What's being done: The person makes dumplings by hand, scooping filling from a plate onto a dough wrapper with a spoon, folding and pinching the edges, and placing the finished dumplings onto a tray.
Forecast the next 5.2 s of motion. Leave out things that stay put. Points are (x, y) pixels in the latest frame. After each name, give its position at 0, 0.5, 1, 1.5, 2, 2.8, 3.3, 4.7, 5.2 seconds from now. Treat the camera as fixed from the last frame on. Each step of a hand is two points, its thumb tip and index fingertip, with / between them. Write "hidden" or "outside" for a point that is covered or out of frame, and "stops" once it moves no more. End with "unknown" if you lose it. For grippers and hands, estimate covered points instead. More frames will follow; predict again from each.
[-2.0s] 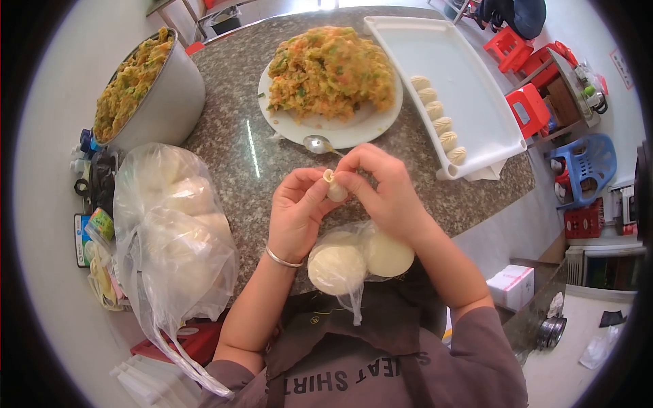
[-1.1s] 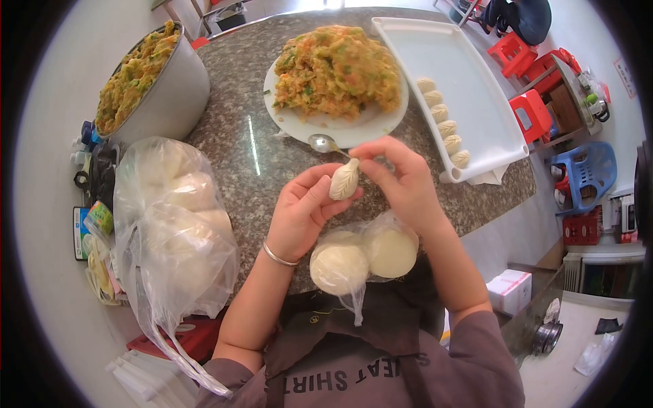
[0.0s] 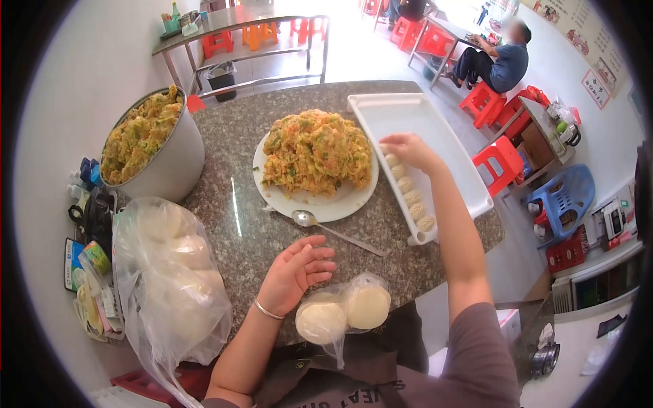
round dough wrapper / dumpling: (367, 306) (367, 306) (365, 306) (311, 248) (308, 244) (309, 253) (309, 251) (290, 231) (286, 234)
long metal spoon: (331, 232) (331, 232) (331, 232) (327, 230) (327, 213) (341, 213) (348, 203) (314, 220) (310, 232)
left hand: (304, 246)/(319, 238) (304, 247)/(321, 239) (305, 246)/(322, 238) (307, 248)/(316, 239) (299, 245)/(306, 233) (303, 250)/(308, 237) (300, 250)/(310, 236) (263, 229)/(286, 215) (264, 228)/(284, 215)
right hand: (387, 147)/(381, 143) (376, 297)/(372, 288) (373, 299)/(378, 294) (352, 235)/(347, 215) (360, 233)/(348, 222) (367, 229)/(358, 220) (369, 220)/(363, 211) (343, 236)/(335, 227) (342, 249)/(333, 239)

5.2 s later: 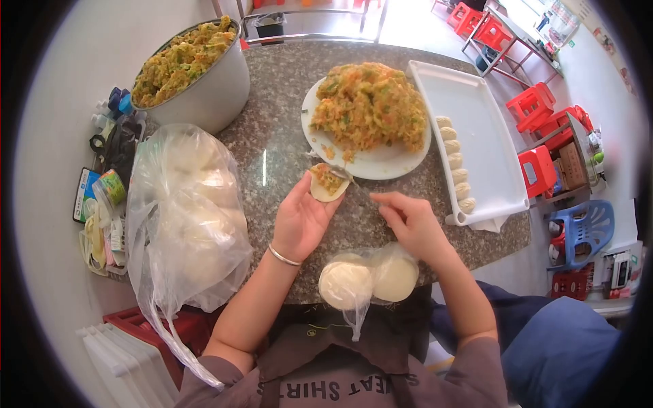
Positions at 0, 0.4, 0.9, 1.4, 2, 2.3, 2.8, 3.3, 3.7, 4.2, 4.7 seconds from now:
round dough wrapper / dumpling: (329, 183) (329, 188) (334, 185) (348, 194) (360, 198) (353, 195) (363, 203) (366, 204) (359, 203) (362, 206) (367, 209)
long metal spoon: (356, 186) (356, 202) (360, 202) (383, 168) stops
left hand: (307, 172)/(330, 162) (301, 172)/(331, 168) (315, 182)/(328, 166) (350, 205)/(347, 178) (359, 216)/(361, 197) (350, 209)/(351, 193) (359, 216)/(361, 203) (360, 219)/(361, 207) (356, 214)/(350, 202) (356, 214)/(349, 205) (360, 217)/(356, 209)
right hand: (385, 211)/(377, 198) (389, 221)/(378, 207) (391, 222)/(383, 208) (374, 204)/(373, 187) (378, 195)/(376, 190) (373, 201)/(374, 194) (375, 203)/(377, 198) (380, 202)/(383, 197) (376, 205)/(380, 200) stops

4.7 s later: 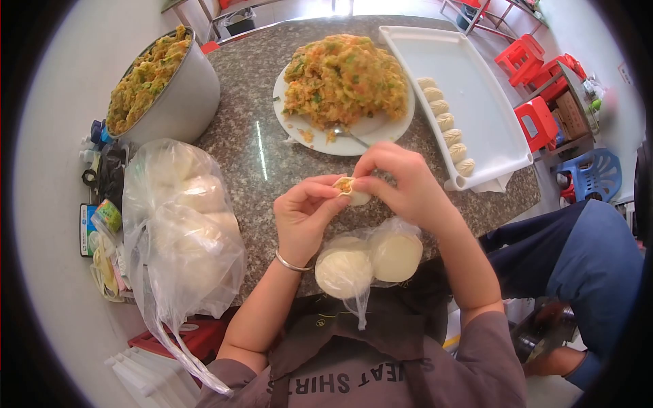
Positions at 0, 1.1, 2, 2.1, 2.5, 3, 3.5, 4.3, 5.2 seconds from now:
round dough wrapper / dumpling: (350, 190) (349, 187) (352, 190) (353, 192) (344, 187) (340, 190) (351, 181) (365, 181) (418, 73)
left hand: (345, 199)/(339, 191) (339, 192)/(334, 176) (341, 195)/(340, 184) (341, 196)/(341, 185) (330, 182)/(329, 173) (327, 185)/(328, 177) (330, 183)/(341, 166) (328, 180)/(347, 169) (328, 181)/(345, 173)
right hand: (358, 186)/(364, 180) (354, 182)/(359, 178) (355, 182)/(361, 176) (351, 186)/(358, 181) (350, 179)/(355, 175) (343, 183)/(349, 177) (365, 167)/(367, 162) (371, 197)/(361, 164) (428, 104)/(418, 97)

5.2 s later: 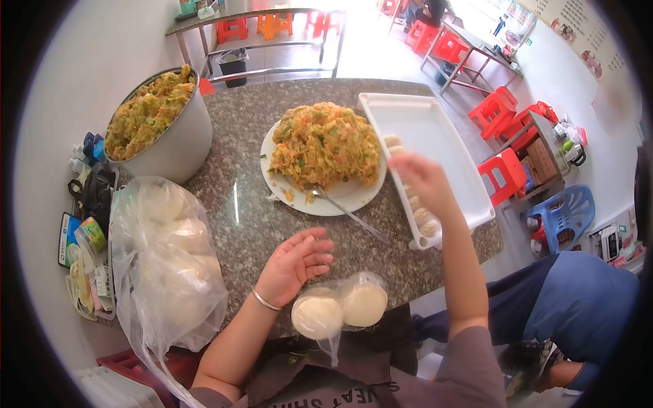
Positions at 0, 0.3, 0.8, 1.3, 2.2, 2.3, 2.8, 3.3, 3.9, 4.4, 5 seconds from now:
round dough wrapper / dumpling: (364, 305) (363, 303) (363, 305) (363, 302) (308, 241) (307, 238) (309, 233) (309, 229) (308, 224) (300, 222) (294, 224)
long metal spoon: (348, 213) (348, 213) (348, 213) (348, 213) (342, 203) (338, 208) (352, 202) (353, 207) (338, 234) (334, 218) (323, 232)
left hand: (307, 238)/(321, 231) (309, 239)/(323, 233) (307, 239)/(320, 231) (315, 244)/(330, 236) (296, 235)/(307, 227) (294, 232)/(305, 223) (291, 230)/(308, 222) (285, 225)/(307, 219) (279, 224)/(305, 210) (276, 222)/(296, 207) (269, 219)/(289, 206)
right hand: (397, 173)/(389, 166) (369, 300)/(368, 290) (372, 299)/(371, 295) (368, 308)/(367, 305) (361, 224)/(356, 212) (359, 231)/(355, 219) (372, 224)/(367, 212) (374, 225)/(369, 215) (365, 260)/(357, 247) (358, 239)/(350, 227) (358, 249)/(350, 237)

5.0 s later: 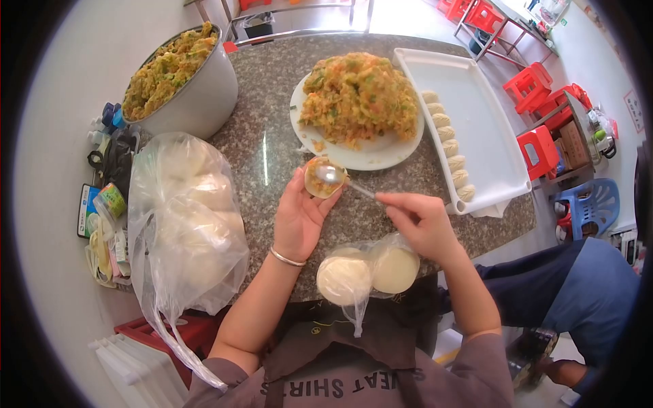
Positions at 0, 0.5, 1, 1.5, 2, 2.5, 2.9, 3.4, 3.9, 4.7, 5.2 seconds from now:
round dough wrapper / dumpling: (324, 177) (317, 170) (316, 169) (332, 175) (356, 191) (354, 192) (348, 193) (354, 201) (356, 201) (362, 202) (364, 202)
long metal spoon: (356, 187) (358, 184) (372, 162) stops
left hand: (297, 170)/(320, 159) (287, 169)/(309, 152) (289, 169)/(311, 153) (327, 184)/(328, 162) (349, 204)/(350, 187) (351, 209)/(350, 190) (343, 202)/(344, 192) (353, 211)/(348, 197) (355, 213)/(342, 186) (355, 212)/(355, 202) (356, 211)/(356, 203)
right hand: (393, 208)/(385, 193) (392, 211)/(383, 196) (397, 188)/(391, 173) (393, 180)/(391, 167) (373, 193)/(370, 184) (370, 195)/(370, 188) (365, 200)/(364, 192) (371, 202)/(373, 198) (373, 202)/(376, 196) (374, 197)/(376, 193) (375, 196)/(378, 192)

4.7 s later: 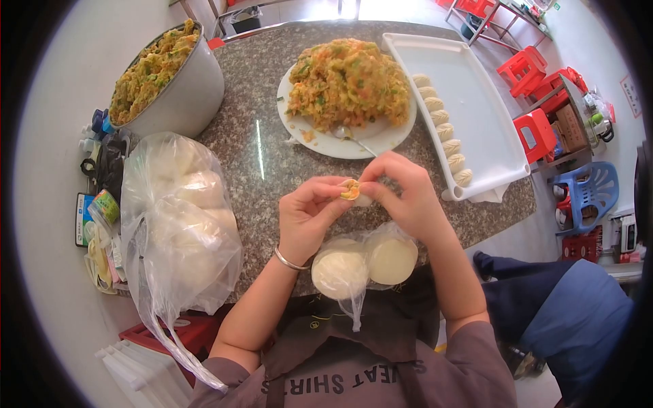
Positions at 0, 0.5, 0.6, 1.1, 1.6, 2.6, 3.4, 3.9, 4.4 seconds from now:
left hand: (347, 203)/(346, 192) (348, 202)/(348, 193) (349, 202)/(349, 195) (344, 197)/(340, 184) (345, 201)/(341, 191) (345, 201)/(343, 191) (344, 197)/(344, 185) (345, 199)/(343, 188) (335, 189)/(337, 184)
right hand: (365, 186)/(368, 182) (366, 185)/(370, 181) (367, 187)/(370, 182) (366, 180)/(369, 176) (359, 190)/(363, 185) (359, 189)/(363, 184) (359, 189)/(362, 185) (356, 189)/(360, 186) (349, 185)/(353, 181)

